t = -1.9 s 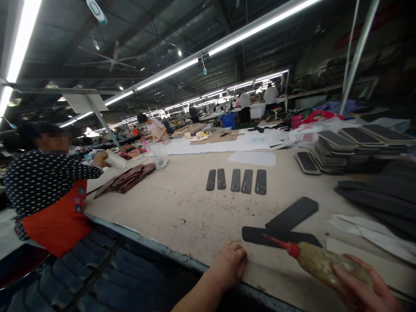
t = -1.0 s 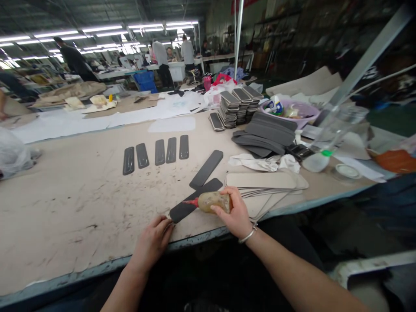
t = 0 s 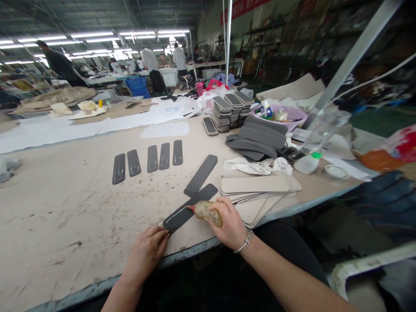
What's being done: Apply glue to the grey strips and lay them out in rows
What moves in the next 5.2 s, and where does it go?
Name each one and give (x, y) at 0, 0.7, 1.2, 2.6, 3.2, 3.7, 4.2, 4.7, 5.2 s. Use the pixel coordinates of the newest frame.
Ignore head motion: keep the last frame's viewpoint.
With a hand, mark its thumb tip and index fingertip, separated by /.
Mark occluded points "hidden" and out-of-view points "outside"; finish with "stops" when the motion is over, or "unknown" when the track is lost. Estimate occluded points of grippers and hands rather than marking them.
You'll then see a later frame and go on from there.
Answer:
glue bottle with red nozzle: (207, 211) (213, 207) (192, 226) (225, 202) (234, 191) (228, 201) (253, 184) (261, 188) (261, 187)
dark grey strip: (190, 207) (190, 208) (191, 206) (190, 207) (190, 207) (189, 207) (173, 165) (190, 143) (191, 148)
left hand: (168, 236)/(170, 234) (169, 236)/(171, 234) (169, 236)/(170, 236) (170, 233)/(170, 235) (170, 233)/(170, 234) (170, 233)/(170, 234) (146, 156)/(142, 161) (189, 150)/(184, 151) (194, 159)/(190, 158)
right hand: (210, 220)/(210, 209) (216, 212)/(219, 202) (194, 233)/(195, 220) (226, 207)/(228, 198) (234, 195)/(238, 186) (230, 204)/(236, 193) (262, 183)/(265, 178) (271, 185)/(271, 180) (269, 185)/(270, 181)

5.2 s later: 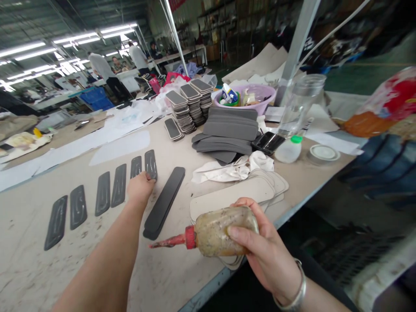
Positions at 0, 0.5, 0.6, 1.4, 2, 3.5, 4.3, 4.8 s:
glue bottle with red nozzle: (224, 231) (230, 220) (229, 219) (213, 226) outside (174, 275) outside (186, 276)
dark grey strip: (165, 202) (165, 202) (165, 202) (160, 207) (158, 257) (158, 262) (159, 260) (160, 258)
left hand: (154, 180)/(150, 180) (143, 194)/(142, 192) (154, 214)/(152, 211) (136, 243)/(136, 241) outside outside outside outside
right hand: (234, 230)/(240, 209) (239, 218)/(245, 203) (240, 217)/(246, 203) (221, 227)/(231, 210) outside (178, 280)/(179, 268) outside (188, 281)/(187, 268)

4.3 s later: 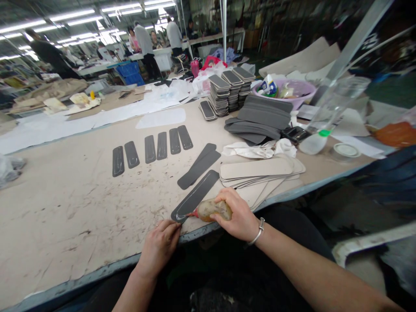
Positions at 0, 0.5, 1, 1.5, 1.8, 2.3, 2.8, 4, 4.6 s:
glue bottle with red nozzle: (213, 211) (228, 192) (233, 183) (229, 187) (232, 176) (235, 178) (225, 194) (234, 181) (225, 189)
dark grey strip: (196, 196) (196, 195) (195, 196) (195, 195) (194, 195) (194, 195) (194, 195) (53, 173) (96, 174)
left hand: (180, 229)/(181, 226) (181, 227)/(182, 225) (181, 227)/(182, 224) (182, 226)/(182, 224) (182, 226)/(182, 223) (182, 226)/(182, 223) (182, 226)/(182, 223) outside (97, 189)/(97, 191)
right hand: (215, 216)/(215, 203) (227, 197)/(231, 186) (234, 187)/(237, 177) (230, 191)/(234, 181) (233, 180)/(236, 170) (235, 181)/(239, 171) (226, 197)/(230, 186) (236, 178)/(242, 169) (226, 186)/(231, 175)

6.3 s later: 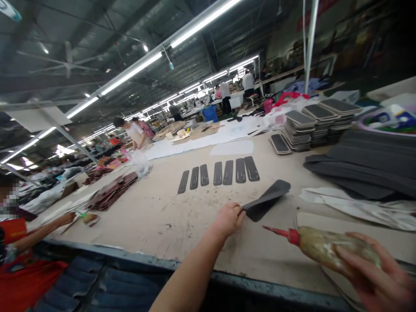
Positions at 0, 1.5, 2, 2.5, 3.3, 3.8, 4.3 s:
glue bottle with red nozzle: (335, 250) (277, 237) (302, 224) (264, 248) (311, 236) (302, 235) (304, 230)
dark grey strip: (263, 201) (253, 226) stops
left hand: (247, 215)/(246, 214) (235, 252)/(238, 248) (235, 252)/(237, 247) (236, 252)/(237, 249) (237, 252)/(237, 249) (236, 250)/(236, 248) (236, 249)/(236, 246)
right hand: (346, 249)/(349, 235) (278, 245)/(280, 234) (302, 229)/(308, 220) (265, 256)/(268, 243) (308, 242)/(317, 232) (300, 242)/(305, 231) (305, 233)/(315, 224)

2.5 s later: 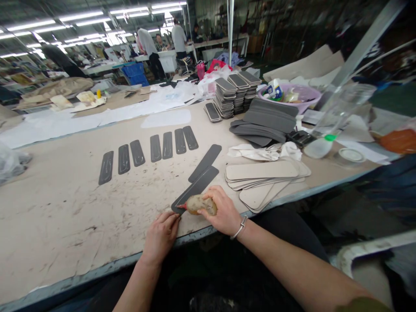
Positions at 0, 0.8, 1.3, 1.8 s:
glue bottle with red nozzle: (200, 205) (232, 181) (226, 183) (228, 179)
right hand: (202, 211)/(203, 199) (230, 186)/(235, 177) (225, 188)/(228, 179) (228, 181)/(233, 172)

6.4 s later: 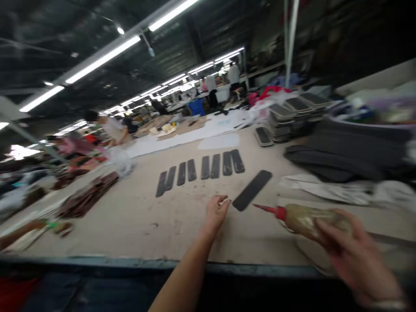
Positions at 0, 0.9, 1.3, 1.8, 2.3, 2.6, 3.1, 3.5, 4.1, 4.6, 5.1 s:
glue bottle with red nozzle: (315, 223) (334, 221) (299, 232) (264, 243) (249, 248) (244, 250) (253, 242) (276, 219) (251, 248) (256, 256) (289, 226)
dark grey strip: (252, 190) (256, 181) (251, 234) (243, 241) (230, 220) (238, 225) stops
left hand: (228, 201)/(227, 197) (234, 196)/(235, 198) (227, 248)/(227, 247) (221, 249)/(225, 247) (220, 256)/(223, 253) stops
right hand: (327, 222)/(336, 213) (350, 221)/(355, 213) (306, 233)/(315, 221) (265, 248)/(272, 236) (252, 257)/(254, 244) (248, 259)/(247, 245) (256, 251)/(255, 239) (278, 226)/(280, 217) (255, 254)/(258, 242) (259, 262)/(259, 248) (287, 233)/(292, 223)

